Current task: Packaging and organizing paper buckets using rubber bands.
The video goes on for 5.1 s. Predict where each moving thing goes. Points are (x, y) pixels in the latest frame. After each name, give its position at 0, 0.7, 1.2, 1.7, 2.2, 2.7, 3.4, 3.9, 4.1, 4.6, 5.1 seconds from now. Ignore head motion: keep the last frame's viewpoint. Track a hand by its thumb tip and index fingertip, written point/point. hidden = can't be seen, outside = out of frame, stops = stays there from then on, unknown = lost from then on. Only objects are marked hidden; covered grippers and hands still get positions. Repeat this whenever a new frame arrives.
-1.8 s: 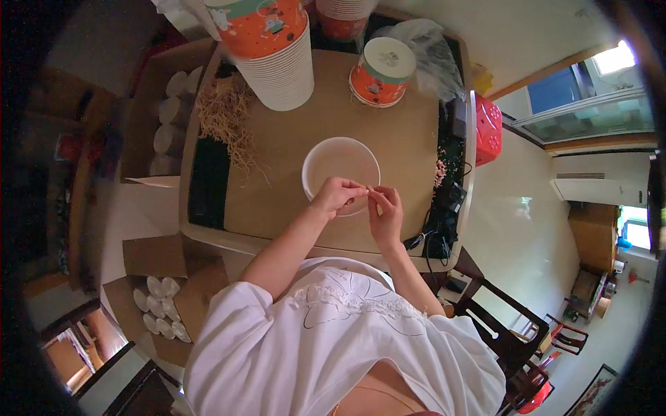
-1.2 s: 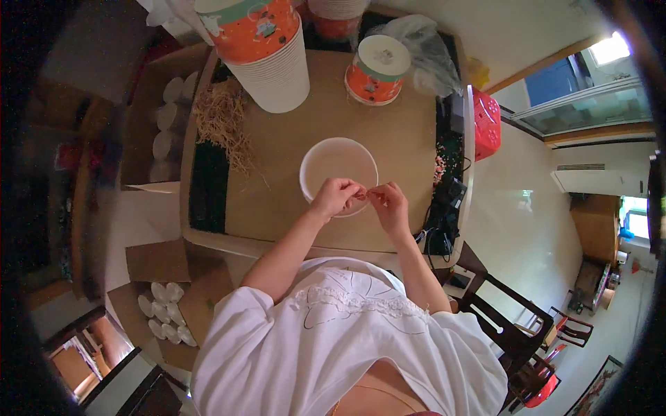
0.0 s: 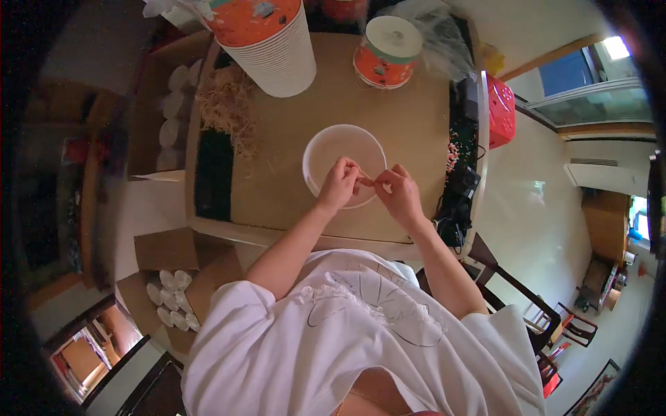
orange paper bucket with white interior: (344, 164) (344, 164) (344, 164) (344, 164) (344, 164) (344, 164) (373, 158) (372, 155) (372, 155) (374, 155) (382, 154)
thin tan twine handle: (365, 177) (365, 180) (361, 183) (362, 183) (367, 185) (356, 192) (365, 141) (365, 188) (366, 185) hidden hidden
left hand: (357, 167)/(358, 169) (359, 175)/(359, 175) (357, 185)/(356, 183) (355, 179)/(353, 180) (357, 190)/(354, 188) (340, 193)/(337, 193) (342, 188)/(345, 184) (357, 208)/(363, 203) (359, 210)/(366, 204) (353, 197)/(361, 184) (371, 197)/(374, 195)
right hand: (375, 184)/(379, 183) (372, 185)/(373, 180) (370, 188)/(372, 185) (371, 188)/(372, 185) (377, 187)/(380, 184) (373, 196)/(374, 191) (383, 124)/(384, 118) (360, 229)/(354, 222) (366, 228)/(360, 225) (404, 214)/(404, 211) (490, 116)/(496, 94)

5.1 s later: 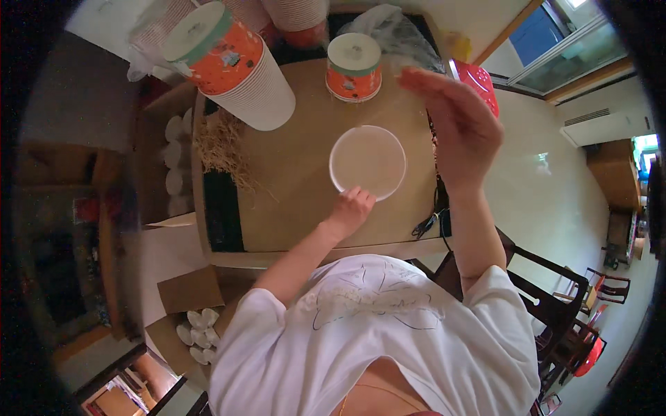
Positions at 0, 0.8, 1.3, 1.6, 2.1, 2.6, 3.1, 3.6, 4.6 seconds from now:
orange paper bucket with white interior: (367, 162) (358, 157) (359, 163) (356, 161) (357, 163) (362, 161) (356, 154) (347, 163) (341, 157)
thin tan twine handle: hidden (345, 163) (338, 146) (329, 151) (390, 200) (326, 141) (370, 200) (360, 176) (366, 177)
left hand: (366, 204)/(368, 201) (324, 145)/(319, 132) (334, 129)/(333, 135) (328, 133)/(328, 136) (323, 139)/(318, 143) (334, 141)/(331, 136) (370, 183)/(369, 177) (356, 174)/(357, 166) (363, 182)/(363, 173)
right hand: (425, 98)/(422, 77) (393, 191)/(391, 188) (344, 149)/(348, 139) (336, 168)/(337, 170) (415, 213)/(409, 217) (442, 205)/(442, 199) (392, 196)/(389, 196) (368, 176)/(367, 174) (375, 183)/(373, 177)

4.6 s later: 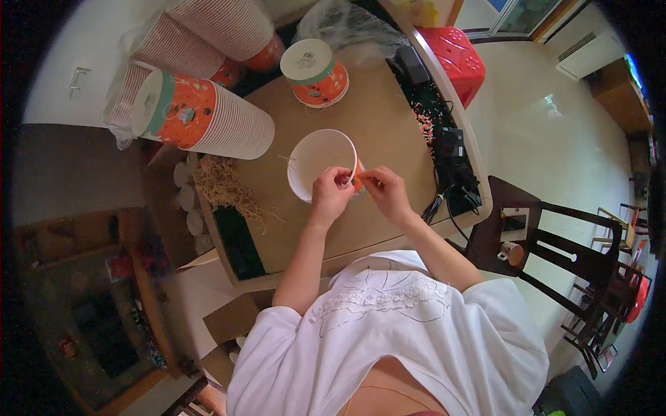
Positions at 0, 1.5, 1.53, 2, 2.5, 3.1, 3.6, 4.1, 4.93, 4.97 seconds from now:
orange paper bucket with white interior: (324, 166) (325, 168) (325, 168) (326, 168) (320, 164) (321, 165) (325, 175) (340, 180) (338, 169) (338, 169)
thin tan twine handle: (356, 178) (361, 191) (361, 191) (363, 186) (357, 171) (353, 175) (363, 185) (357, 173) (366, 179) (365, 179)
left hand: (352, 184)/(350, 175) (358, 192)/(359, 185) (358, 191)/(359, 186) (358, 182)/(356, 186) (348, 184)/(348, 174) (351, 182)/(353, 172) (351, 175)/(350, 175) (354, 172)/(355, 170) (366, 182)/(362, 183) (365, 181)/(363, 183)
right hand: (364, 183)/(361, 177) (366, 189)/(364, 192) (366, 190)/(364, 193) (367, 187)/(367, 187) (363, 176)/(365, 175) (358, 172)/(359, 171) (366, 185)/(367, 183) (362, 173)/(364, 168) (371, 179)/(369, 176) (371, 181)/(370, 178)

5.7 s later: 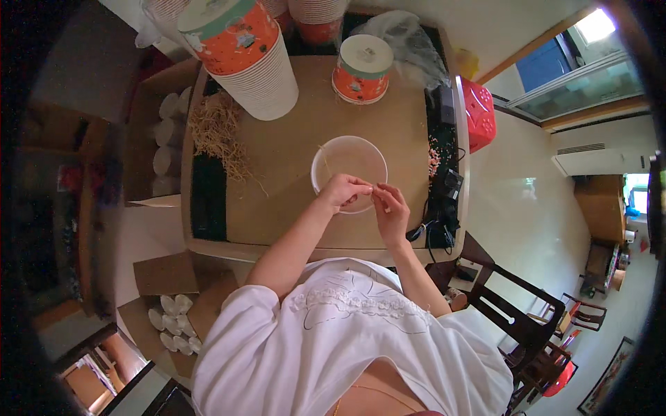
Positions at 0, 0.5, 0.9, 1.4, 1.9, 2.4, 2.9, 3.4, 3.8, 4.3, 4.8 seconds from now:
orange paper bucket with white interior: (349, 173) (349, 173) (349, 173) (349, 173) (349, 173) (349, 173) (349, 173) (349, 173) (343, 192) (336, 212) (344, 197)
thin tan twine handle: (371, 190) (369, 189) (370, 189) (364, 191) (367, 194) (367, 191) (365, 190) (365, 193) (371, 198) (346, 182) hidden
left hand: (370, 188)/(370, 189) (365, 189)/(366, 188) (365, 189)/(367, 188) (360, 181)/(360, 180) (363, 193)/(362, 192) (360, 188)/(360, 187) (356, 184)/(353, 184) (360, 190)/(357, 190) (362, 203)/(360, 203) (336, 183)/(338, 179) (305, 181)/(306, 186)
right hand: (377, 196)/(375, 189) (374, 194)/(373, 189) (373, 193)/(372, 191) (368, 196)/(373, 194) (370, 198)/(373, 195) (371, 194)/(373, 193) (374, 196)/(373, 196) (371, 196)/(373, 195) (380, 200)/(382, 196) (356, 192)/(358, 178) (377, 169)/(373, 171)

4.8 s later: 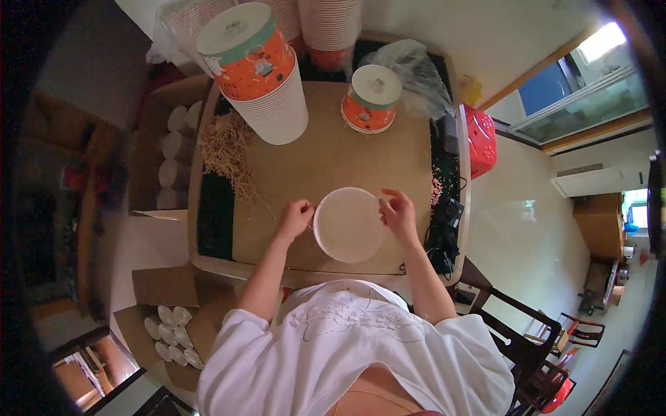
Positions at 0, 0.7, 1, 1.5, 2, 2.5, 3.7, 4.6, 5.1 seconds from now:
orange paper bucket with white interior: (350, 225) (365, 222) (400, 60) (374, 94) stops
short stack of orange paper buckets: (246, 51) (246, 51) (246, 51) (246, 51) (251, 53) (210, 4) (358, 214) (375, 210) (429, 161)
orange paper bucket with white interior: hidden hidden hidden hidden hidden hidden hidden (325, 197) (317, 177)
left hand: (312, 207)/(312, 212) (337, 193)/(339, 197) (361, 56)/(362, 29) (328, 153)/(322, 130) (213, 96)/(217, 90) (142, 41)/(156, 26) (313, 224)/(301, 203) (322, 212)/(309, 193) (292, 179)/(287, 168)
right hand: (383, 199)/(379, 201) (389, 208)/(384, 202) (429, 88)/(435, 67) (386, 180)/(386, 163) (306, 105)/(308, 69) (271, 40)/outside (392, 182)/(394, 176) (415, 168)/(418, 160) (457, 137)/(456, 125)

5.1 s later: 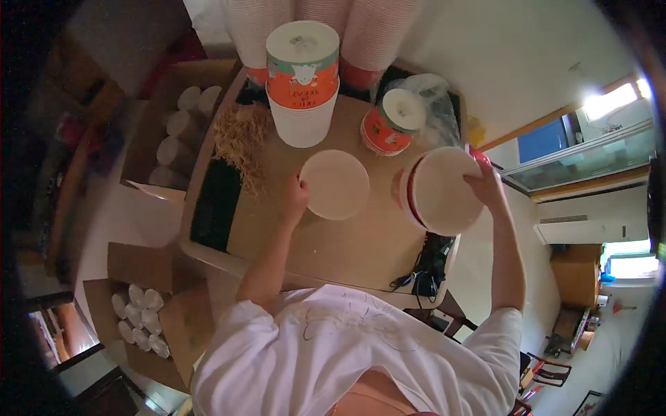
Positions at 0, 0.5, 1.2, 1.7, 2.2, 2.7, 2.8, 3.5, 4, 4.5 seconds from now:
short stack of orange paper buckets: (439, 190) (421, 185) (425, 190) (435, 192) (393, 255) (362, 251) (362, 252) (372, 251) (391, 249) (291, 219)
orange paper bucket with white interior: (334, 185) (331, 174) (329, 155) stops
orange paper bucket with white interior: hidden hidden hidden hidden hidden hidden hidden (327, 225) (313, 223) (313, 223)
left hand: (304, 183)/(301, 171) (314, 197)/(305, 190) (343, 205)/(338, 196) (392, 196)/(393, 196) (347, 257)/(343, 248) (323, 245)/(322, 225) (322, 243)/(320, 224) (311, 226)/(311, 215) (350, 269)/(353, 216) unknown
right hand: (466, 174)/(467, 163) (442, 175)/(447, 170) (447, 181)/(446, 177) (458, 181)/(459, 173) (427, 229)/(429, 222) (392, 229)/(392, 223) (391, 229)/(391, 223) (404, 222)/(404, 215) (432, 211)/(432, 207) (317, 169)/(322, 157)

